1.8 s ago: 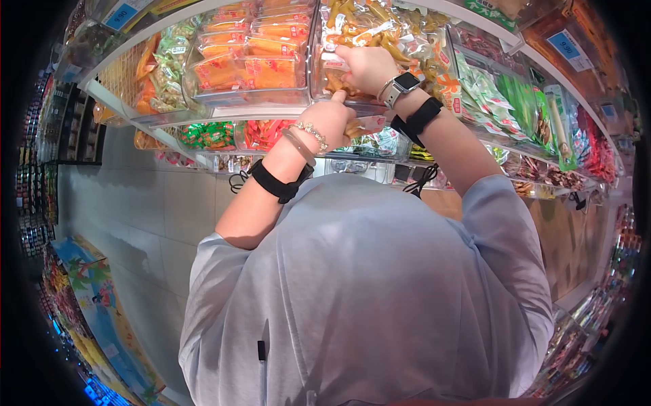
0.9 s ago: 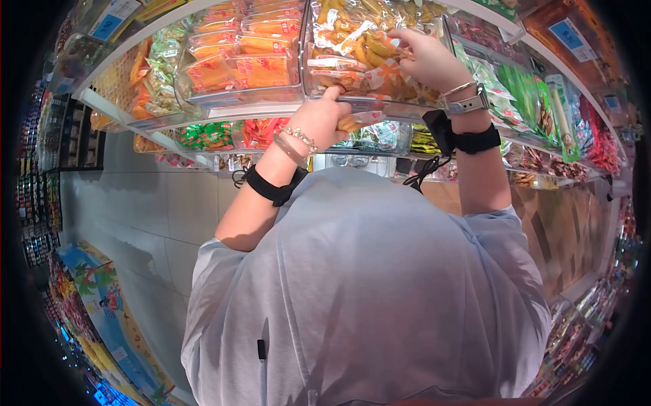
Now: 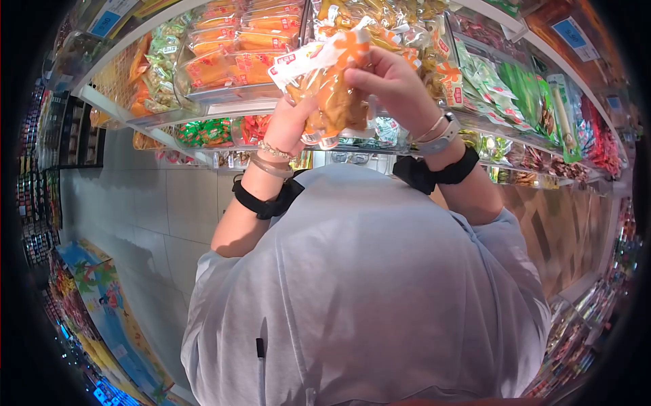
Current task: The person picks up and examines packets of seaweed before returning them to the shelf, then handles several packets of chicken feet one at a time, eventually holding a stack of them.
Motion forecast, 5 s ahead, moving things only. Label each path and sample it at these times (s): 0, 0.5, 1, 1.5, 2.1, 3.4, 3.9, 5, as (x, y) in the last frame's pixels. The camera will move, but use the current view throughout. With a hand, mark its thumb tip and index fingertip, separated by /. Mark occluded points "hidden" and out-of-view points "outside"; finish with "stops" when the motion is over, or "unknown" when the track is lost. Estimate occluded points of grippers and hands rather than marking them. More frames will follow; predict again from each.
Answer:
stack of orange-and-white chicken feet packets: (317, 99) (310, 117) (248, 106) (222, 108) (216, 110) (227, 108) (232, 109) (245, 106)
orange-and-white chicken feet packet: (336, 86) (312, 102) hidden hidden hidden hidden hidden hidden
orange-and-white chicken feet packet: hidden hidden (345, 78) (345, 77) (340, 65) (337, 65) (337, 66) (329, 75)
left hand: (319, 94)/(326, 80) (325, 128)/(322, 98) (259, 117)/(249, 92) (225, 117)/(221, 96) (220, 118)/(217, 96) (234, 120)/(227, 93) (240, 120)/(231, 93) (255, 128)/(247, 97)
right hand: (350, 71)/(344, 65) (319, 102)/(327, 75) (389, 88)/(386, 79) (380, 91)/(381, 90) (367, 66)/(380, 71) (344, 47)/(329, 30) (348, 51)/(334, 32) (347, 72)/(344, 64)

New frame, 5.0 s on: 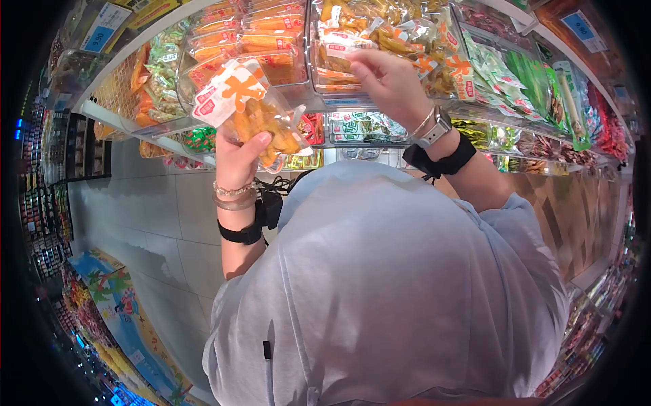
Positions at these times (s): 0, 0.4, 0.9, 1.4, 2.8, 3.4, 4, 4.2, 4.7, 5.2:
stack of orange-and-white chicken feet packets: (254, 112) (256, 111) (267, 116) (278, 116) (387, 144) (375, 110) (437, 111) (443, 116) (445, 122) (443, 122)
left hand: (266, 134)/(256, 102) (272, 132)/(263, 104) (285, 132)/(276, 108) (306, 148)/(292, 104) (375, 166)/(383, 134) (395, 162)/(399, 119) (351, 57)/(353, 34) (340, 61)/(340, 53) (344, 66)/(339, 61) (342, 60)/(340, 61)
right hand: (357, 71)/(354, 62) (353, 47)/(352, 38) (344, 88)/(348, 80) (360, 130)/(344, 81) (387, 138)/(400, 81) (395, 132)/(408, 52) (432, 131)/(425, 108) (437, 136)/(434, 114) (441, 146)/(439, 122) (440, 143)/(436, 118)

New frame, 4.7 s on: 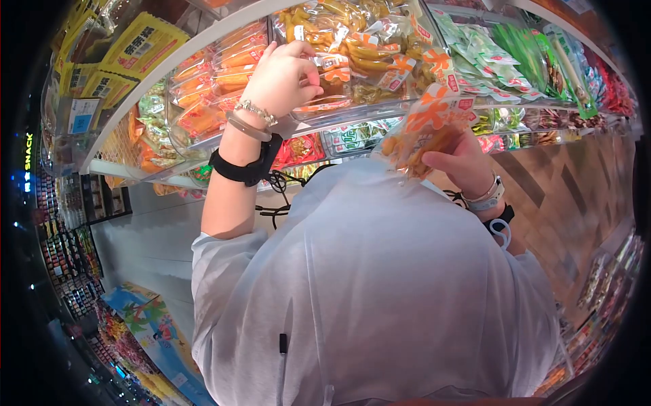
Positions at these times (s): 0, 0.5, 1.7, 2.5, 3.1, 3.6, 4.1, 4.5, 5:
stack of orange-and-white chicken feet packets: (427, 130) (424, 131) (379, 171) (320, 174) (314, 178) (291, 158) (318, 176) (333, 186) (323, 178)
orange-and-white chicken feet packet: hidden hidden hidden (359, 67) (360, 72) (375, 41) (365, 150) (363, 185) (353, 172)
orange-and-white chicken feet packet: (329, 69) (328, 70) (316, 78) (316, 78) (316, 78) (316, 78) (316, 78) (316, 78) (311, 67)
left hand: (317, 89)/(309, 86) (315, 82)/(313, 82) (368, 133)/(367, 126) (333, 205)/(327, 159) (330, 222)/(329, 176) (307, 188)/(300, 152) (319, 216)/(327, 162) (338, 225)/(342, 186) (329, 219)/(335, 183)
right hand: (425, 157)/(421, 130) (422, 155)/(416, 127) (392, 192)/(377, 171) (348, 56)/(348, 46) (342, 59)/(346, 54) (402, 6)/(392, 7) (345, 121)/(320, 123) (322, 144)/(315, 125) (325, 62)/(331, 58)

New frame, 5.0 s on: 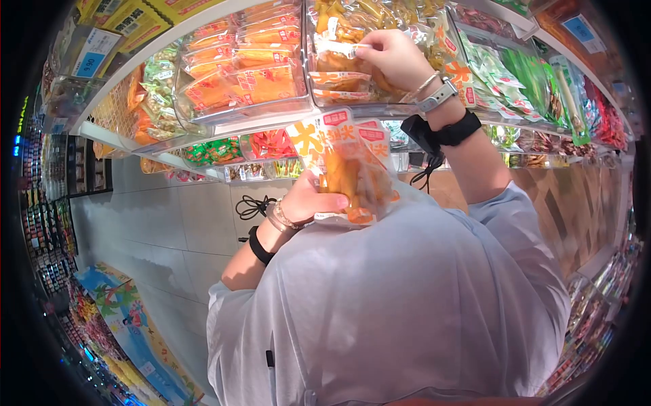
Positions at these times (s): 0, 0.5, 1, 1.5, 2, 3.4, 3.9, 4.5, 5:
stack of orange-and-white chicken feet packets: (344, 165) (326, 150) (347, 159) (310, 182) (251, 158) (230, 106) (241, 82) (241, 123) (219, 148)
orange-and-white chicken feet packet: (341, 57) (424, 83) (410, 129) (330, 148) (258, 137) (259, 79) (269, 47) hidden hidden
left hand: (348, 207)/(353, 173) (313, 175)/(321, 133) (279, 184)/(331, 135) (276, 195)/(302, 143) (212, 191)/(225, 145) (208, 145)/(219, 97) (256, 110)/(246, 77) (251, 154)/(238, 115) (230, 179)/(216, 140)
right hand: (357, 54)/(361, 52) (476, 47)/(470, 59) (495, 186)/(463, 168) (370, 228)/(374, 213) (358, 111)/(348, 94) (327, 64)/(335, 56) (348, 47)/(353, 41) (343, 65)/(340, 64) (361, 93)/(349, 85)

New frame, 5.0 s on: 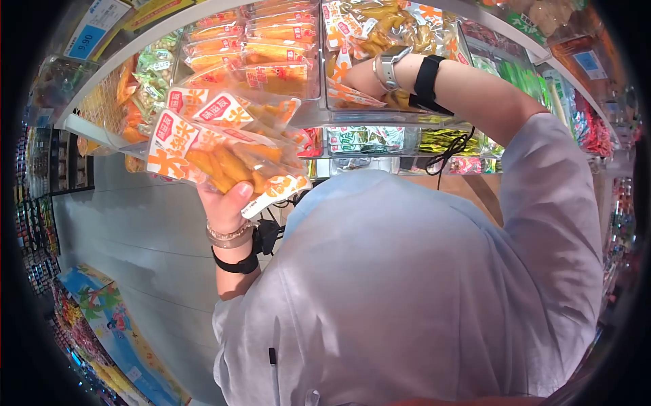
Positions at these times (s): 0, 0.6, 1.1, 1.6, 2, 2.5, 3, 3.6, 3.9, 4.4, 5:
stack of orange-and-white chicken feet packets: (229, 150) (237, 133) (342, 46) (360, 37) (345, 64) (365, 55) (356, 59) (363, 65) (366, 65) (369, 56) (353, 55)
left hand: (242, 185)/(223, 141) (251, 170)/(233, 127) (362, 92)/(354, 54) (374, 64)/(368, 40) (348, 101)/(344, 72) (357, 87)/(356, 51) (348, 96)/(333, 51) (355, 96)/(331, 45) (353, 95)/(332, 35) (351, 83)/(384, 29) (360, 112)/(362, 97)
right hand: (368, 98)/(355, 89) (357, 105)/(341, 88) (346, 98)/(320, 81) (357, 95)/(344, 88) (373, 94)/(363, 83) (381, 83)/(387, 89) (370, 85)/(369, 82) (408, 86)/(407, 82) (403, 72)/(401, 70) (374, 88)/(371, 85) (366, 74)/(369, 66)

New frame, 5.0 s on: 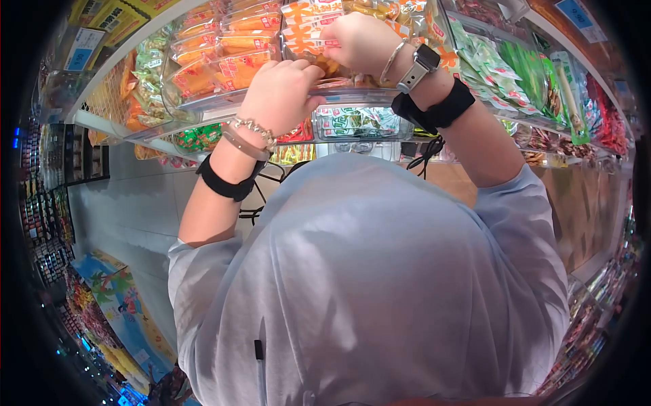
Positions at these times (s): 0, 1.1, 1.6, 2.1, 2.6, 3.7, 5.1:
stack of orange-and-white chicken feet packets: (310, 36) (314, 32) (318, 31) (317, 32) (317, 32) (325, 39) (333, 50)
left hand: (320, 91)/(321, 76) (315, 82)/(321, 58) (325, 73)/(324, 55) (318, 72)/(312, 70) (319, 71)/(318, 73) (317, 31)/(323, 3) (335, 35)/(348, 7)
right hand: (326, 52)/(331, 45) (332, 61)/(337, 60) (360, 38)/(356, 37) (351, 47)/(359, 48) (349, 43)/(353, 47) (339, 64)/(339, 66) (395, 77)/(375, 67)

